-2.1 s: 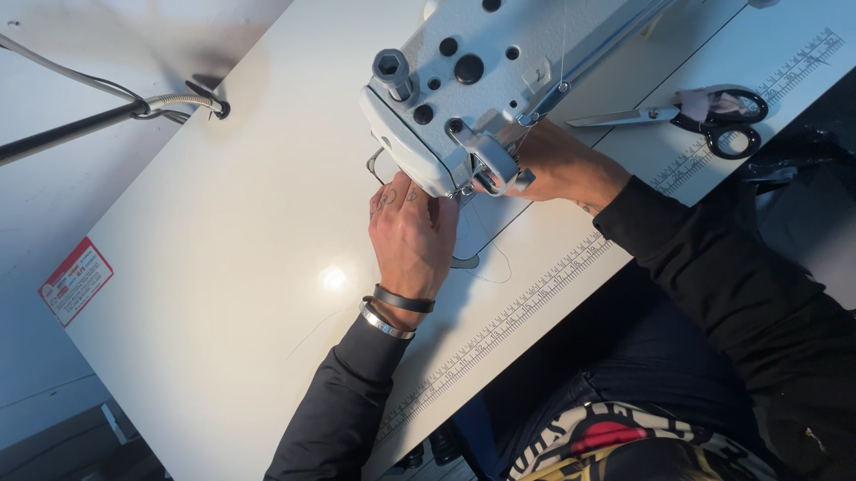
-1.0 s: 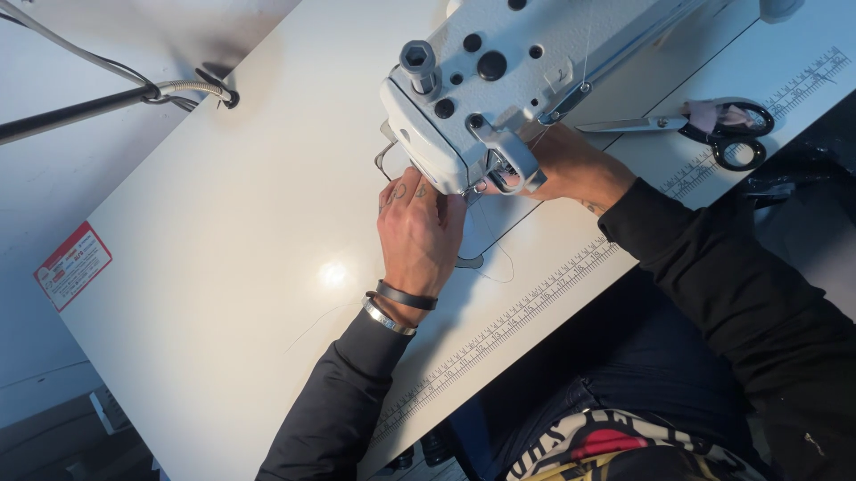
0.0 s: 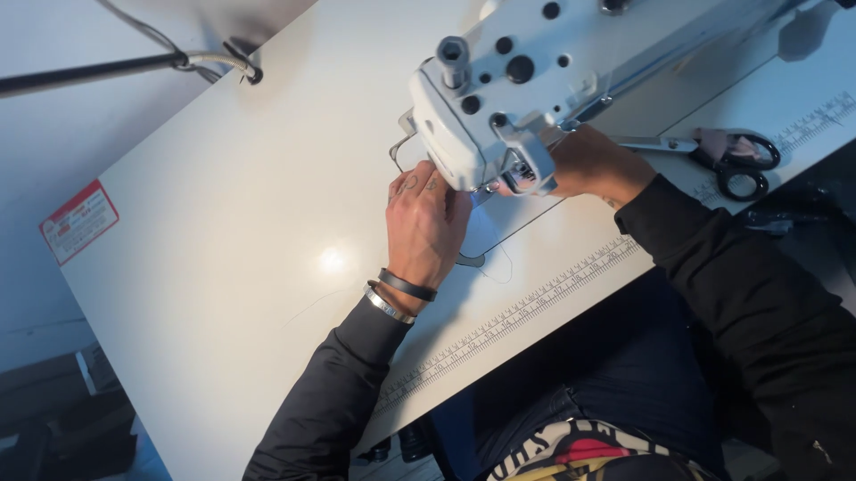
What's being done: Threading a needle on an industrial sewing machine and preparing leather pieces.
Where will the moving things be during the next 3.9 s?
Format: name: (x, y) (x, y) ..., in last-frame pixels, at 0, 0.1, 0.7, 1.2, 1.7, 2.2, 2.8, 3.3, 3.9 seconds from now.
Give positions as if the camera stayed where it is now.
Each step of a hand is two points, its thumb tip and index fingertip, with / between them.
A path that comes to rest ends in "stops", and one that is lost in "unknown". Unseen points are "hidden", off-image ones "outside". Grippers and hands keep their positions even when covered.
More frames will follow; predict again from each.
left hand: (460, 195)/(456, 186) (461, 195)/(455, 189) (461, 197)/(453, 193) (457, 197)/(450, 193) (456, 199)/(448, 192) (455, 201)/(445, 199) stops
right hand: (501, 192)/(504, 157) (501, 191)/(503, 155) (532, 188)/(526, 153) (546, 189)/(542, 153) (553, 181)/(556, 148) (508, 201)/(507, 158) (504, 202)/(503, 157) (531, 190)/(533, 148) (516, 200)/(521, 155)

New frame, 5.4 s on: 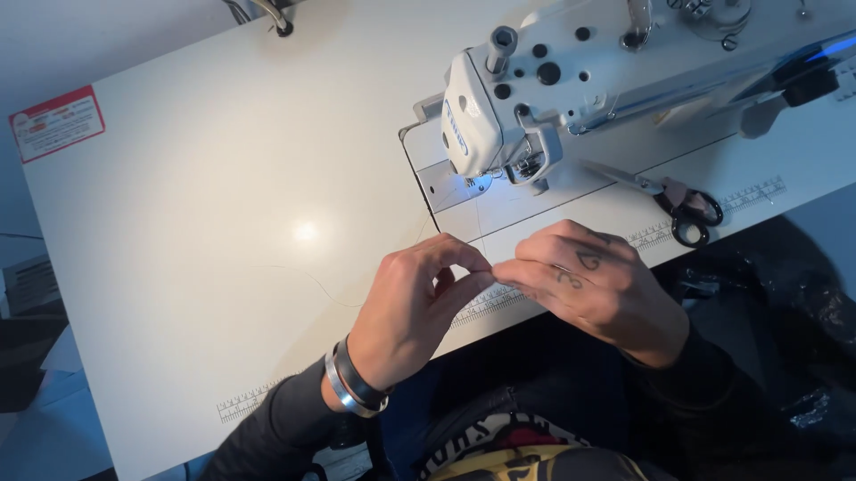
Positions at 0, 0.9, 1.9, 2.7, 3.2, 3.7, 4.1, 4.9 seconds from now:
black-handled scissors: (665, 195) (665, 195) (589, 363) (738, 192) (729, 194) (716, 197) (699, 201) (699, 201)
thin white needle thread: (483, 247) (480, 221) (486, 233) (530, 237) (530, 237) (534, 236) (492, 247) (513, 234)
left hand: (486, 275)/(482, 268) (550, 281)/(552, 272) (533, 285)/(530, 279) (474, 309)/(473, 308) unknown
right hand: (508, 285)/(498, 267) (745, 252)/(764, 231) (652, 389)/(583, 404) (767, 218)/(761, 198) (507, 252)/(492, 214) (485, 254)/(507, 218) (484, 276)/(466, 262) (469, 268)/(453, 250)

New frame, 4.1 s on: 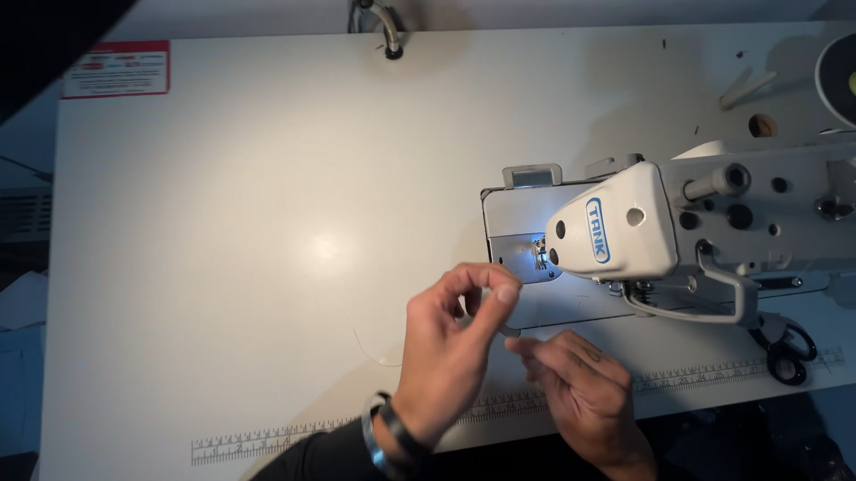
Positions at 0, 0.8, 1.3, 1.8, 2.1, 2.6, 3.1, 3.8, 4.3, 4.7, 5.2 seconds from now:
thin white needle thread: (516, 310) (529, 298) (558, 279) (547, 266) (547, 264) (544, 263) (537, 261) (526, 258) (536, 285) (539, 285) (556, 299)
left hand: (508, 288)/(512, 291) (496, 244)/(494, 249) (496, 248)/(492, 248) (502, 255)/(492, 253) (501, 257)/(492, 257) (501, 260)/(494, 254) (497, 263)/(495, 255) (498, 258)/(494, 251) (503, 248)/(500, 245) stops
right hand: (531, 352)/(519, 334) (511, 336)/(499, 313) (564, 276)/(554, 263) (546, 280)/(535, 249) (547, 283)/(540, 248) (547, 284)/(542, 249) (547, 285)/(548, 250) (551, 281)/(541, 253) (568, 279)/(558, 272) (545, 267)/(554, 247) (531, 267)/(544, 226)

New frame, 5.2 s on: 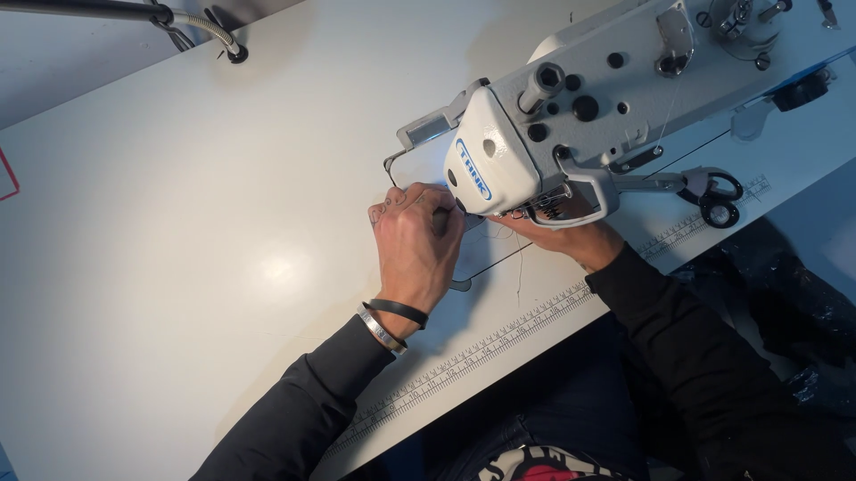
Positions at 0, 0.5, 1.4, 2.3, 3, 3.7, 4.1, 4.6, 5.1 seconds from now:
thin white needle thread: (515, 243) (518, 245) (567, 288) stops
loose length of white thread: (352, 330) (352, 330) (352, 330) (343, 338) (337, 355) (566, 304) hidden hidden hidden
left hand: (457, 214)/(452, 211) (457, 216)/(450, 214) (503, 310)/(507, 266) (487, 224)/(465, 224) (455, 264)/(450, 265) (551, 309)/(552, 295) (539, 307)/(547, 298) (419, 321)/(429, 313) (461, 341)/(462, 279)
right hand: (488, 222)/(485, 180) (487, 227)/(486, 195) (651, 300)/(654, 296) (646, 179)/(658, 184) (635, 214)/(649, 211) (653, 350)/(653, 341) (610, 297)/(603, 287) (501, 275)/(458, 256) (593, 316)/(583, 288)

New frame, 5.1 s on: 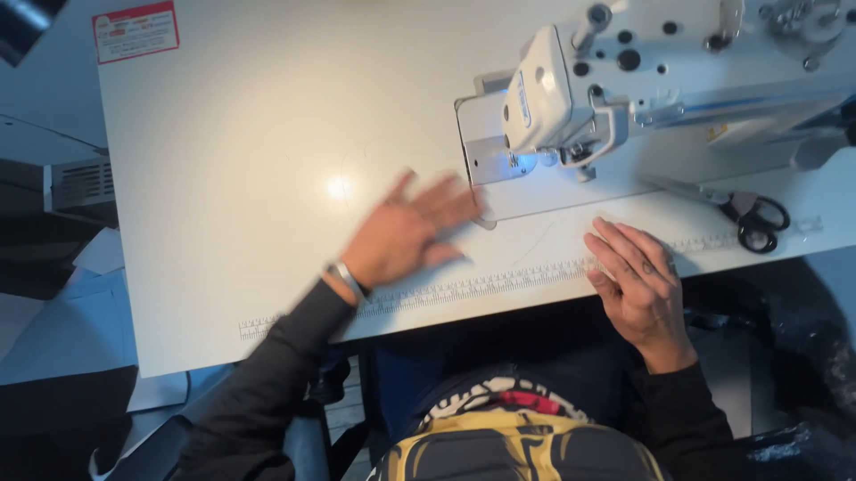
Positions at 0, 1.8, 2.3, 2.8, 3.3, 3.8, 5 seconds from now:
blue, white and black leather panel: hidden (669, 328) (623, 368) (763, 412) outside (462, 288) (475, 290)
right hand: (587, 268)/(586, 240) (646, 359)/(661, 346) (635, 378)/(640, 375) (825, 454)/(809, 428) outside (852, 392)/outside (547, 282)/(535, 234)

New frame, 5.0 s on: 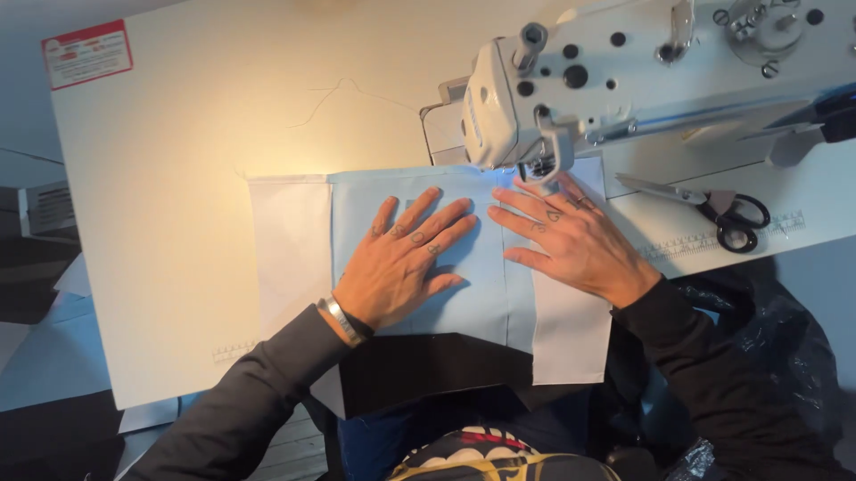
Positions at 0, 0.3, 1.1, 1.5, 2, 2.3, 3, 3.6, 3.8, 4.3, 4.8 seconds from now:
blue, white and black leather panel: (435, 274) (428, 254) (417, 258) (420, 259) (429, 264) (433, 270) (427, 267) (428, 267) (426, 265) (419, 267) (419, 263)
grey reverse-stitch lever: (792, 147) (792, 147) (792, 147) (792, 147) (792, 147) (792, 147) (781, 166) (766, 171) (751, 176) (767, 164) (753, 173)
left hand: (458, 286)/(468, 217) (468, 264)/(467, 201) (461, 255)/(456, 193) (464, 250)/(458, 191) (466, 246)/(459, 189) (465, 243)/(457, 189) (480, 240)/(461, 181) (461, 233)/(458, 181) (460, 232)/(456, 179) (461, 238)/(456, 187) (459, 239)/(458, 187)
right hand: (509, 258)/(492, 211) (502, 255)/(487, 208) (501, 255)/(481, 212) (503, 251)/(482, 210) (535, 230)/(527, 201) (749, 173)/(759, 168) (739, 192)/(769, 166) (731, 197)/(746, 174) (733, 190)/(727, 179) (746, 190)/(748, 170) (761, 181)/(726, 180)

